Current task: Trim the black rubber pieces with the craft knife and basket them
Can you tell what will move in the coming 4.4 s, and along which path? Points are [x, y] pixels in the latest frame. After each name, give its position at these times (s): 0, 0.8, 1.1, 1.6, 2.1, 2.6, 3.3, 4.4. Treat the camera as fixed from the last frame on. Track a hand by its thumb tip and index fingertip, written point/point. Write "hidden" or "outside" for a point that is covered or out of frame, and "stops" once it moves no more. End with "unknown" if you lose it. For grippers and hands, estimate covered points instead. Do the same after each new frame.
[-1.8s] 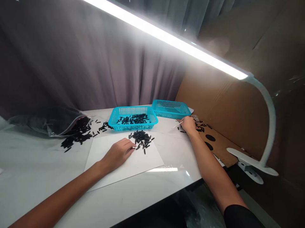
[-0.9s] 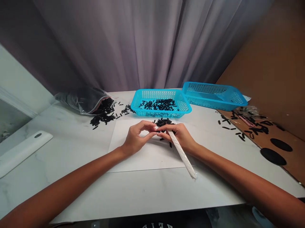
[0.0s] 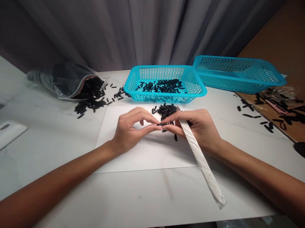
craft knife with white wrapped handle: [198, 154] [202, 156] [203, 155] [203, 155] [203, 155] [219, 130] [203, 146] [204, 148]
left hand: [164, 128]/[158, 125] [158, 121]/[157, 125] [158, 121]/[156, 126] [158, 121]/[155, 128] [158, 120]/[155, 129] [160, 131]/[167, 133] [160, 125]/[160, 118] [158, 122]/[157, 122]
right hand: [162, 127]/[162, 126] [162, 130]/[162, 127] [161, 130]/[162, 127] [161, 130]/[162, 128] [161, 129]/[161, 128] [178, 101]/[176, 100] [163, 121]/[162, 122] [164, 122]/[165, 121]

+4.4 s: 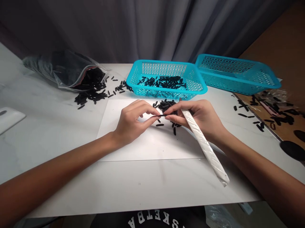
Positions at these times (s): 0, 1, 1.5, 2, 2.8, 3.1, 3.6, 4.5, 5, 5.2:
craft knife with white wrapped handle: [202, 141] [211, 141] [217, 140] [219, 98] [183, 137] [186, 135] [192, 134] [195, 133] [197, 133] [197, 133]
small black rubber piece: [162, 115] [164, 115] [165, 115] [178, 79] hidden hidden hidden hidden hidden hidden
small black rubber piece: hidden hidden hidden hidden [159, 117] [160, 111] stops
left hand: [159, 115]/[158, 116] [163, 117]/[158, 117] [163, 116]/[158, 118] [158, 122]/[159, 123] [153, 117]/[159, 112] [156, 113]/[158, 111] [158, 112]/[158, 111] stops
right hand: [165, 116]/[165, 115] [166, 113]/[167, 117] [165, 114]/[168, 119] [179, 78]/[173, 90] [163, 117]/[163, 118] [164, 113]/[164, 113] [162, 113]/[164, 114] stops

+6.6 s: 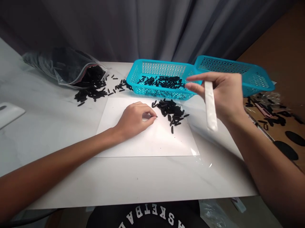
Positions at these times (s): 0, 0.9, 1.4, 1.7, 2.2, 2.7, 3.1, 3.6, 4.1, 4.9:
craft knife with white wrapped handle: [210, 104] [191, 133] [198, 133] [197, 133] [199, 135] [200, 135] [200, 136] [201, 136] [205, 136] [216, 131]
small black rubber piece: [155, 117] [159, 111] stops
left hand: [154, 117]/[156, 118] [157, 113]/[158, 110] [159, 113]/[158, 111] [159, 113]/[158, 111] [160, 113]/[158, 112] [160, 114]/[158, 113] [160, 114]/[158, 113] [160, 114]/[158, 113] [161, 113]/[157, 114] [158, 109]/[156, 117]
right hand: [182, 84]/[185, 82] [160, 114]/[162, 115] [161, 113]/[163, 115] [161, 114]/[163, 116] [162, 114]/[164, 115] [162, 114]/[163, 115] [162, 115]/[164, 115] [162, 116]/[164, 115] [162, 112]/[163, 115] [162, 111]/[164, 118]

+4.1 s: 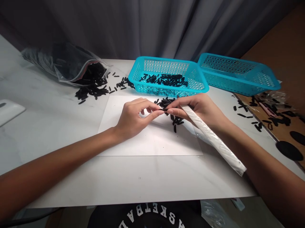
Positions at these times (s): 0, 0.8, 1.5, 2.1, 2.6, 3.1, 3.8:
craft knife with white wrapped handle: [210, 136] [221, 130] [224, 128] [225, 133] [221, 129] [205, 129] [190, 129]
left hand: [164, 112]/[159, 112] [161, 108]/[159, 116] [160, 108]/[156, 121] [159, 107]/[154, 119] [158, 106]/[156, 118] [166, 130]/[170, 122] [157, 111]/[160, 107]

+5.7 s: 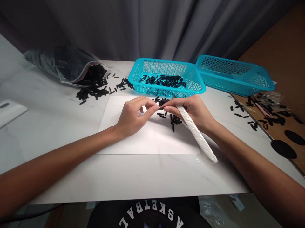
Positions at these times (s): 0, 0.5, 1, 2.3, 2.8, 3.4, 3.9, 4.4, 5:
craft knife with white wrapped handle: [195, 131] [193, 130] [199, 131] hidden [275, 92] [189, 133] [187, 131] [186, 131] [189, 133]
small black rubber piece: [163, 116] [163, 116] [163, 116] [163, 116] [159, 112] [160, 111] stops
left hand: [159, 108]/[157, 110] [158, 110]/[158, 107] [160, 110]/[159, 109] [159, 119]/[162, 114] [158, 112]/[158, 112] stops

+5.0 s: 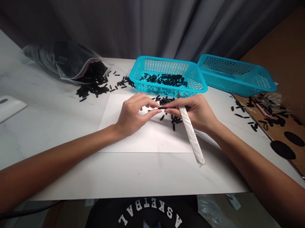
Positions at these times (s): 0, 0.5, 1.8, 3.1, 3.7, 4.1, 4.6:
craft knife with white wrapped handle: [190, 132] [193, 132] [197, 134] [174, 127] [182, 121] [180, 124] [185, 126]
right hand: [164, 112]/[161, 110] [164, 110]/[162, 111] [164, 111]/[160, 113] [156, 110]/[156, 111] [159, 107]/[160, 110] [160, 109]/[160, 109] [162, 109]/[163, 110]

